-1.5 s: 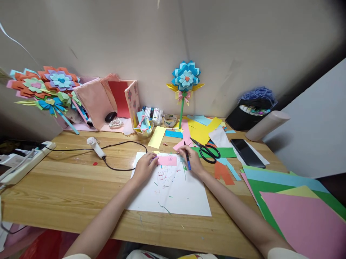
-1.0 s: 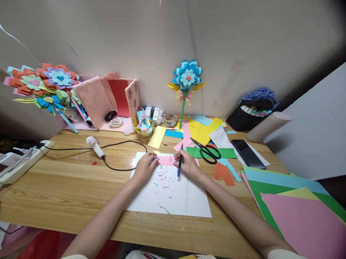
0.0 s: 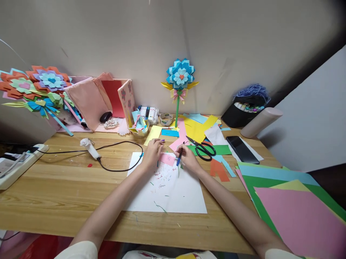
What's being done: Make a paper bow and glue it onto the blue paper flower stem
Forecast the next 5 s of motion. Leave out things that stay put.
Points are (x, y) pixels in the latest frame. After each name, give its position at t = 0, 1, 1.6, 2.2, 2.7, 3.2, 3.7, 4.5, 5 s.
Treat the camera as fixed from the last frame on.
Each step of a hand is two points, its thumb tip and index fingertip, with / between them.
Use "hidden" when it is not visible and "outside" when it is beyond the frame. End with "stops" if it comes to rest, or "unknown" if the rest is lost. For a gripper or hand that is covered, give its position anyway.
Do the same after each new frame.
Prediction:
blue and black pen: (180, 155) (194, 149) (195, 153) (171, 135) stops
pink paper with bow drawing: (168, 159) (168, 159) (168, 159) (166, 157) (182, 143) (180, 145) (178, 136) (183, 135) (182, 135)
black scissors: (202, 147) (202, 147) (202, 147) (202, 147) (202, 147) (200, 146) (197, 151) (187, 160) (187, 160)
left hand: (162, 146)/(165, 143) (174, 148)/(176, 149) (176, 149)/(178, 153) (161, 137)/(163, 140) (174, 145)/(174, 147) (182, 150)/(181, 152) (175, 143)/(176, 146) (180, 142)/(179, 143) (181, 142)/(179, 144)
right hand: (175, 153)/(178, 153) (189, 149)/(184, 149) (187, 149)/(183, 154) (169, 165)/(172, 153) (184, 151)/(184, 153) (205, 150)/(204, 145) (199, 148)/(191, 155) (196, 159)/(180, 165) (191, 162)/(183, 167)

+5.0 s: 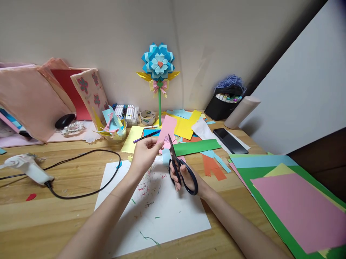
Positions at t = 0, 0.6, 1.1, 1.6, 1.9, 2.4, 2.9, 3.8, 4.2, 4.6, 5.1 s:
pink paper with bow drawing: (167, 132) (167, 132) (161, 128) (166, 134) (166, 133) (165, 133) (165, 132) (167, 132) (168, 133) (165, 138) (164, 139)
black scissors: (177, 165) (176, 165) (175, 167) (175, 168) (176, 167) (175, 167) (175, 166) (176, 166) (175, 167) (173, 172) (173, 173)
left hand: (167, 141)/(165, 145) (165, 141)/(163, 145) (156, 134)/(155, 136) (162, 139)/(161, 140) (163, 139)/(161, 142) (163, 140)/(160, 142) (164, 139)/(161, 143) (161, 136)/(159, 142) (159, 137)/(158, 140) (156, 140)/(153, 147) (155, 141)/(152, 148)
right hand: (183, 167)/(174, 173) (180, 169)/(173, 172) (185, 172)/(172, 176) (184, 171)/(173, 176) (183, 171)/(174, 176) (181, 173)/(175, 175) (182, 171)/(174, 174) (181, 172)/(175, 174) (184, 174)/(176, 177) (182, 179)/(176, 179) (180, 180)/(176, 179)

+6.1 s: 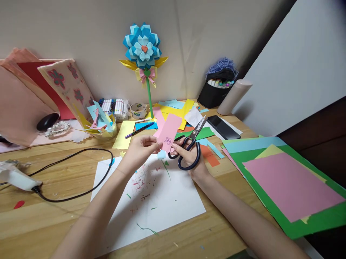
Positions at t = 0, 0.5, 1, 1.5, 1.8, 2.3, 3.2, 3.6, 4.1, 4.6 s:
pink paper with bow drawing: (169, 132) (168, 132) (164, 136) (166, 137) (166, 137) (148, 124) (156, 131) stops
black scissors: (190, 144) (192, 143) (190, 144) (192, 144) (192, 143) (184, 145) (170, 161) stops
left hand: (167, 144)/(162, 145) (170, 147)/(166, 144) (167, 141)/(168, 144) (171, 144)/(167, 152) (172, 144)/(169, 152) (156, 130)/(153, 135) (164, 137)/(162, 144) stops
right hand: (173, 144)/(180, 145) (174, 145)/(182, 145) (172, 148)/(179, 147) (172, 150)/(182, 147) (174, 150)/(183, 147) (190, 132)/(176, 149) (176, 155)/(160, 167) stops

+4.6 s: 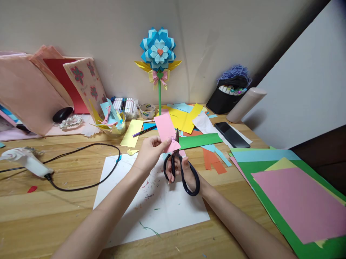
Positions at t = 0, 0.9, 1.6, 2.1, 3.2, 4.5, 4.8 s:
left hand: (176, 139)/(172, 145) (171, 136)/(165, 139) (165, 132)/(160, 138) (163, 132)/(160, 136) (179, 144)/(173, 144) (174, 140)/(166, 141) (172, 137)/(164, 139)
right hand: (187, 157)/(168, 168) (185, 162)/(172, 172) (180, 168)/(170, 176) (179, 169)/(170, 177) (194, 160)/(173, 168) (191, 165)/(174, 170) (191, 168)/(170, 172)

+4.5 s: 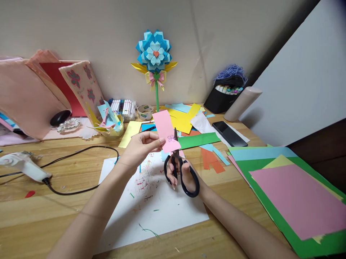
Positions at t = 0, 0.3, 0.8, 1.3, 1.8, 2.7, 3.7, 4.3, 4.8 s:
pink paper with bow drawing: (165, 130) (166, 130) (167, 131) (162, 146) (160, 156) (161, 147) (162, 133) stops
black scissors: (178, 163) (177, 166) (175, 166) (168, 176) (166, 182) (168, 175) (176, 166) stops
left hand: (171, 141)/(163, 142) (168, 138)/(161, 140) (164, 135)/(159, 137) (159, 138)/(156, 141) (156, 143)/(155, 152) (156, 138)/(154, 144) (165, 143)/(158, 147) (167, 146)/(160, 148) (169, 146)/(162, 147)
right hand: (188, 165)/(172, 171) (188, 169)/(168, 173) (185, 171)/(169, 176) (179, 180)/(167, 188) (176, 182)/(168, 193) (177, 178)/(168, 187) (191, 164)/(170, 175) (192, 163)/(172, 173) (190, 166)/(172, 172)

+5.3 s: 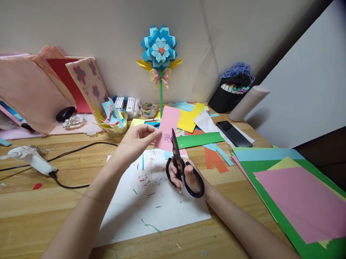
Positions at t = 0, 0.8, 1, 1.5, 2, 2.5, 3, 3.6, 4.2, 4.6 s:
pink paper with bow drawing: (168, 128) (168, 132) (171, 129) (172, 132) (173, 133) (175, 142) (175, 145) (173, 147) (176, 132) (174, 127)
black scissors: (180, 163) (175, 167) (176, 165) (176, 164) (177, 165) (175, 168) (175, 169) (174, 169) (177, 165) (178, 163)
left hand: (169, 133)/(161, 136) (162, 128)/(158, 130) (168, 133)/(161, 137) (169, 139)/(160, 146) (169, 135)/(159, 143) (163, 129)/(159, 136) (163, 132)/(160, 136) (164, 133)/(159, 137) (168, 138)/(159, 140) (172, 144)/(164, 146)
right hand: (191, 167)/(175, 173) (183, 173)/(173, 179) (186, 169)/(173, 175) (187, 169)/(173, 175) (186, 171)/(174, 175) (188, 171)/(173, 179) (190, 172)/(172, 180) (183, 174)/(172, 181) (189, 170)/(173, 175) (191, 168)/(173, 174)

